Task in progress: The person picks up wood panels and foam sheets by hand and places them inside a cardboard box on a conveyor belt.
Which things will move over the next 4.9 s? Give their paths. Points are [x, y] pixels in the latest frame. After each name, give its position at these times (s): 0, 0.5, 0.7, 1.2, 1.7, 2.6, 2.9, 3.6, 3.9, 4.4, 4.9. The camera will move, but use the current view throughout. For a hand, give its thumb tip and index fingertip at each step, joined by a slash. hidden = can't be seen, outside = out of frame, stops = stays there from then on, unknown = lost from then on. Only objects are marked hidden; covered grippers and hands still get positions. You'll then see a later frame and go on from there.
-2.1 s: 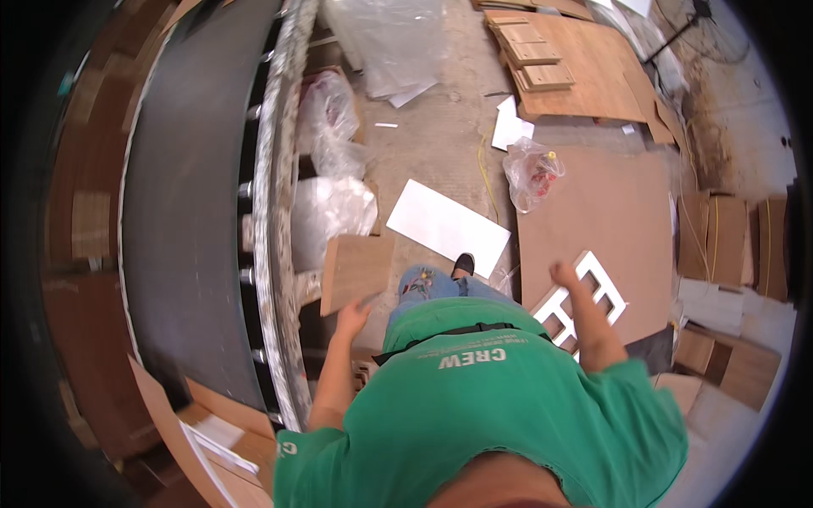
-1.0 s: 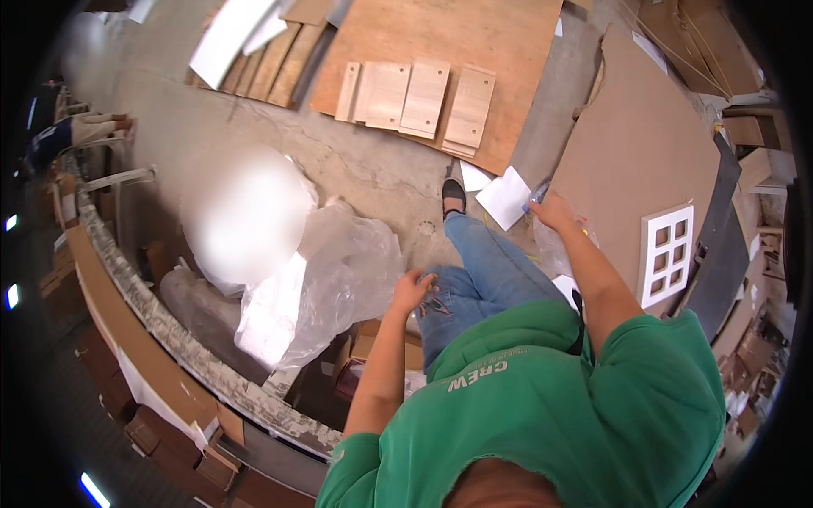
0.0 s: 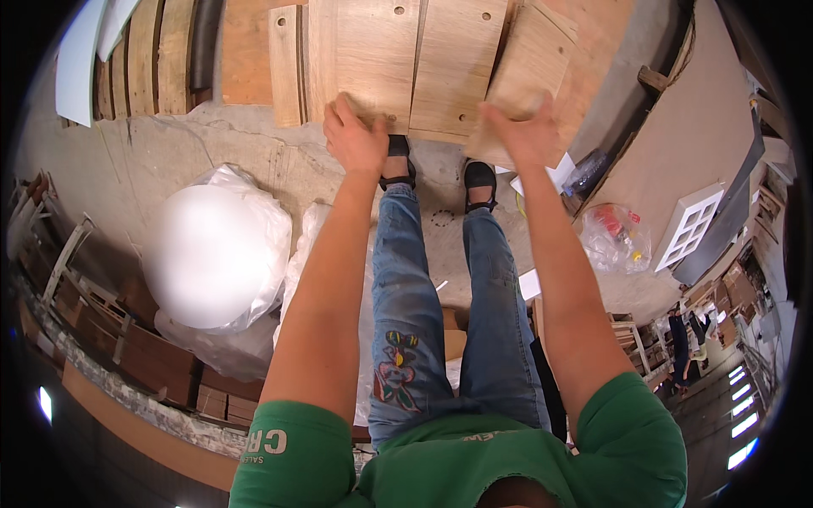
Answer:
short drilled wood panel: [375, 63] [391, 69] [390, 74] [494, 81] [511, 83] [510, 85] [509, 84] [508, 85] [507, 87] [527, 190] [583, 399]
wide drilled wood panel: [523, 84] [507, 70] [470, 68] [479, 104] [475, 101] [491, 106] [492, 105] [493, 107] [495, 103] [514, 193] [570, 362]
pair of narrow wood slats: [286, 66] [286, 66] [286, 66] [286, 66] [285, 67] [309, 68] [305, 78] [306, 86] [312, 81] [350, 182] [584, 374]
left hand: [381, 119]/[342, 96] [375, 106]/[350, 97] [382, 110]/[368, 108] [449, 108]/[441, 95] [303, 77]/[266, 75] [343, 86]/[290, 59] [342, 107]/[293, 82] [346, 130]/[299, 92] [325, 132]/[292, 114] [360, 212]/[364, 197] [525, 424]/[535, 399]
right hand: [484, 111]/[548, 95] [449, 107]/[512, 69] [438, 110]/[496, 63] [518, 103]/[497, 107] [499, 99]/[506, 102] [495, 106]/[504, 110] [491, 104]/[504, 102] [494, 102]/[501, 106] [492, 103]/[505, 105] [525, 199]/[529, 196] [567, 374]/[548, 346]

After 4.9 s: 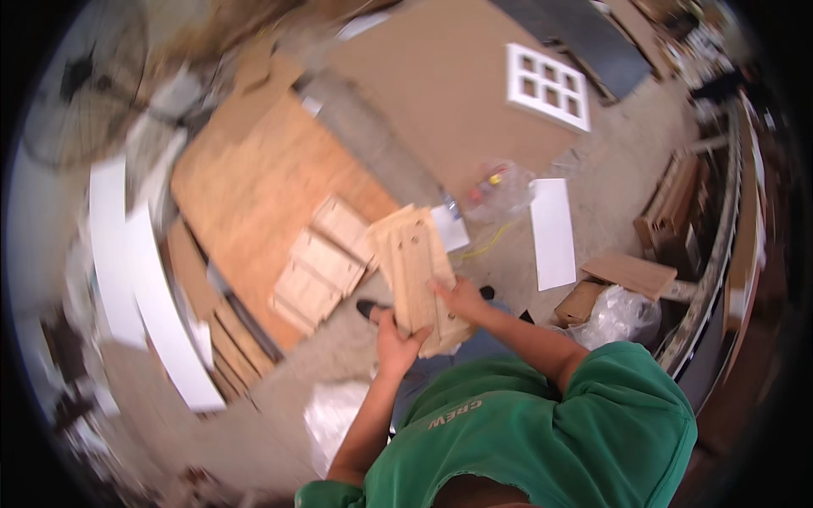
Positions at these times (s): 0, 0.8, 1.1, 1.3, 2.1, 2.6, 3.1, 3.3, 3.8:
long wood-grain panel: [629, 274] [629, 274] [629, 274] [629, 274] [632, 275] [631, 270] [687, 198] [701, 174] [722, 129]
short drilled wood panel: [432, 282] [652, 207] [677, 191] [688, 178] [694, 194] [695, 146] [690, 95] [687, 84] [691, 72]
wide drilled wood panel: [413, 282] [655, 213] [679, 197] [687, 188] [692, 203] [695, 155] [692, 101] [688, 90] [691, 76]
wide drilled wood panel: hidden [654, 211] [678, 194] [687, 183] [693, 199] [695, 150] [691, 98] [688, 87] [691, 74]
pair of narrow wood slats: [412, 277] [661, 205] [689, 181] [698, 169] [703, 185] [702, 136] [695, 89] [691, 79] [694, 69]
left hand: [429, 328]/[403, 313] [644, 211]/[631, 209] [674, 177]/[664, 187] [693, 164]/[683, 174] [703, 180]/[691, 186] [700, 136]/[688, 141] [692, 85]/[686, 90] [688, 76]/[683, 80] [693, 67]/[687, 71]
right hand: [430, 286]/[439, 289] [665, 221]/[653, 230] [688, 211]/[677, 209] [640, 280]/[635, 277] [624, 284]/[618, 289] [624, 254]/[621, 257] [684, 210]/[680, 215] [701, 178]/[698, 182] [741, 150]/[737, 149]

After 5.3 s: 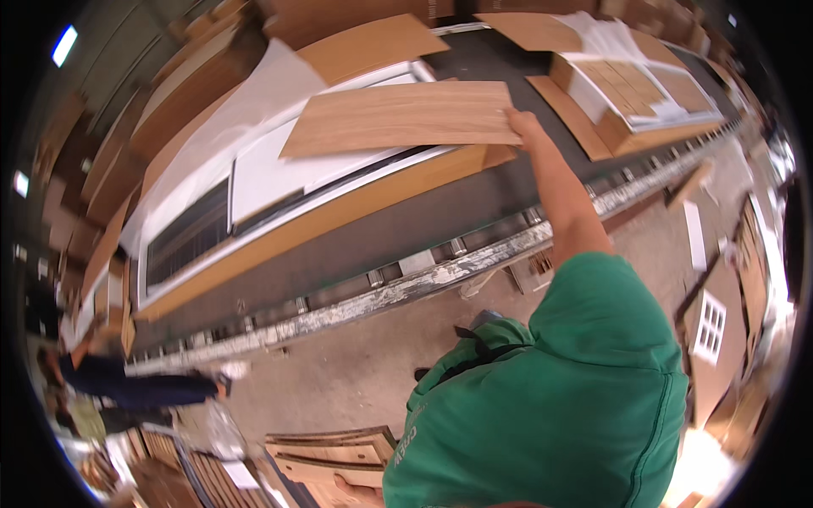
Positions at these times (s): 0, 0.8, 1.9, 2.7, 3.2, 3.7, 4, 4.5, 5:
short drilled wood panel: [333, 455] [321, 336] [265, 373] [171, 268] [169, 244] [176, 250] [174, 249] [187, 242] [193, 237]
wide drilled wood panel: [333, 442] [333, 316] [257, 378] [164, 279] [165, 252] stops
wide drilled wood panel: [333, 448] [327, 327] [259, 377] [167, 276] [168, 248] [175, 252] [173, 250] [187, 252] [190, 246]
pair of narrow wood slats: [328, 472] [306, 352] [251, 387] [157, 270] [161, 242] [169, 245] [167, 243] [175, 237] [183, 229]
left hand: [334, 479]/[337, 458] [307, 364]/[322, 338] [253, 393]/[253, 381] [148, 262]/[160, 265] [155, 241]/[162, 242] [164, 252]/[166, 249] [165, 249]/[169, 247] [180, 251]/[179, 244] [183, 250]/[179, 241]
right hand: [505, 109]/[508, 118] [428, 181]/[428, 172] [262, 386]/[257, 354] [154, 261]/[166, 263] [157, 241]/[168, 240] [166, 249]/[180, 240] [164, 248]/[176, 239] [177, 239]/[186, 233] [190, 230]/[197, 230]

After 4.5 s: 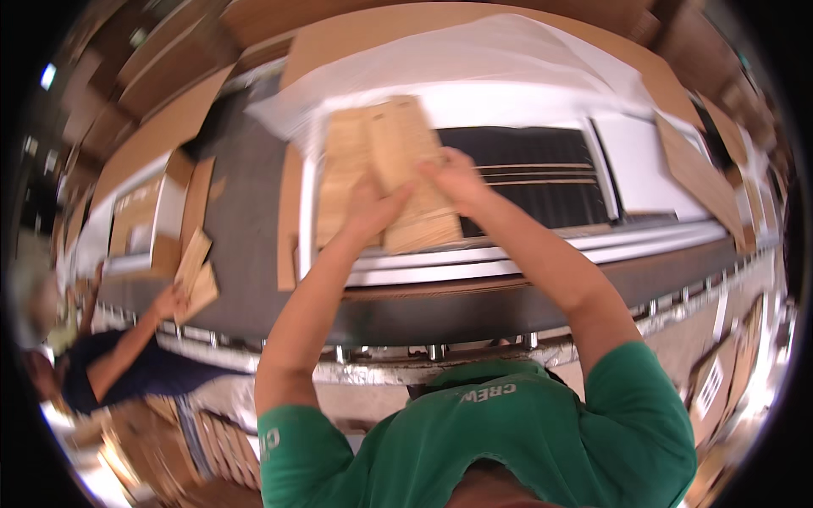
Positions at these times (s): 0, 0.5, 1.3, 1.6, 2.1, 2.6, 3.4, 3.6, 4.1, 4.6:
short drilled wood panel: [412, 171] [423, 167] [490, 151] [482, 155] [495, 150] stops
wide drilled wood panel: [413, 190] [416, 180] [431, 163] stops
pair of narrow wood slats: [396, 155] [418, 148] [493, 145] [484, 150] [512, 152] [530, 146] stops
left hand: [409, 186]/[385, 169] [421, 187]/[394, 165] [498, 198]/[475, 158] [459, 247]/[459, 190] [459, 241]/[452, 192] [475, 229]/[472, 188] [525, 198]/[514, 162] [500, 234]/[490, 182] [450, 232]/[445, 180] [471, 215]/[454, 177]
right hand: [418, 163]/[423, 158] [436, 158]/[436, 160] [509, 157]/[512, 147] [495, 162]/[501, 154] [499, 170]/[526, 146] [512, 161]/[530, 146] [530, 148]/[533, 138] [531, 152]/[535, 136] [523, 154]/[528, 133] [618, 377]/[618, 374]

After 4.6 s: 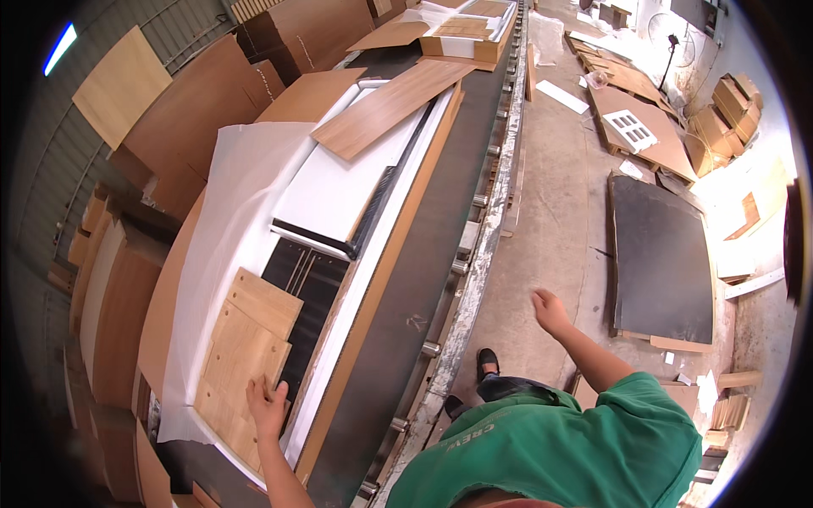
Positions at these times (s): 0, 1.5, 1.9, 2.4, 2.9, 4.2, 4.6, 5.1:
long wood-grain panel: [387, 105] [393, 102] [366, 112] [341, 80] [336, 68] [319, 85] [336, 98] [369, 133]
translucent white foam sheet: [216, 241] [216, 241] [216, 241] [236, 247] [252, 235] [305, 233] [319, 211] [310, 234]
left hand: [286, 385]/[260, 375] [334, 158]/[339, 169] [310, 203]/[317, 211] [232, 185]/[220, 188] [266, 173]/[263, 175] [280, 204]/[270, 183] [328, 205]/[329, 196] [371, 217]/[368, 208]
right hand: [533, 296]/[533, 292] [455, 65]/[461, 73] [413, 63]/[416, 73] [428, 48]/[423, 56] [431, 42]/[427, 47] [406, 51]/[403, 58] [420, 49]/[415, 58] [417, 80]/[423, 87]

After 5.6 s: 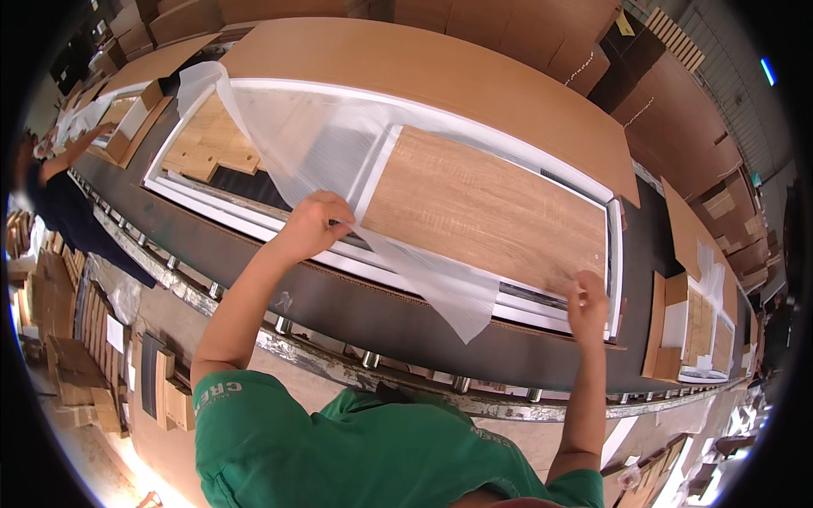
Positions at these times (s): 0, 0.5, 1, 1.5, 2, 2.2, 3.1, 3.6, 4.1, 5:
short drilled wood panel: [238, 142] [238, 142] [270, 146] [268, 144] [267, 136] [261, 135] [172, 136] [252, 129] [268, 148] [275, 150]
pair of narrow wood slats: [282, 142] [282, 142] [282, 142] [283, 137] [284, 152] [287, 162] [266, 166] [205, 174] [293, 121] [309, 140]
left hand: [343, 232]/[347, 222] [218, 208]/[216, 207] [245, 182]/[250, 153] [253, 179]/[259, 156] [252, 160]/[260, 144] [244, 157]/[248, 143] [132, 158]/[128, 142] [228, 155]/[233, 144] [244, 192]/[252, 181] [252, 203]/[262, 168]
right hand: [573, 286]/[578, 276] [304, 324]/[302, 318] [311, 190]/[329, 172] [300, 155]/[332, 143] [309, 161]/[334, 158] [313, 170]/[326, 171] [271, 178]/[314, 155] [244, 224]/[279, 199] [299, 161]/[331, 136] [309, 180]/[334, 158]

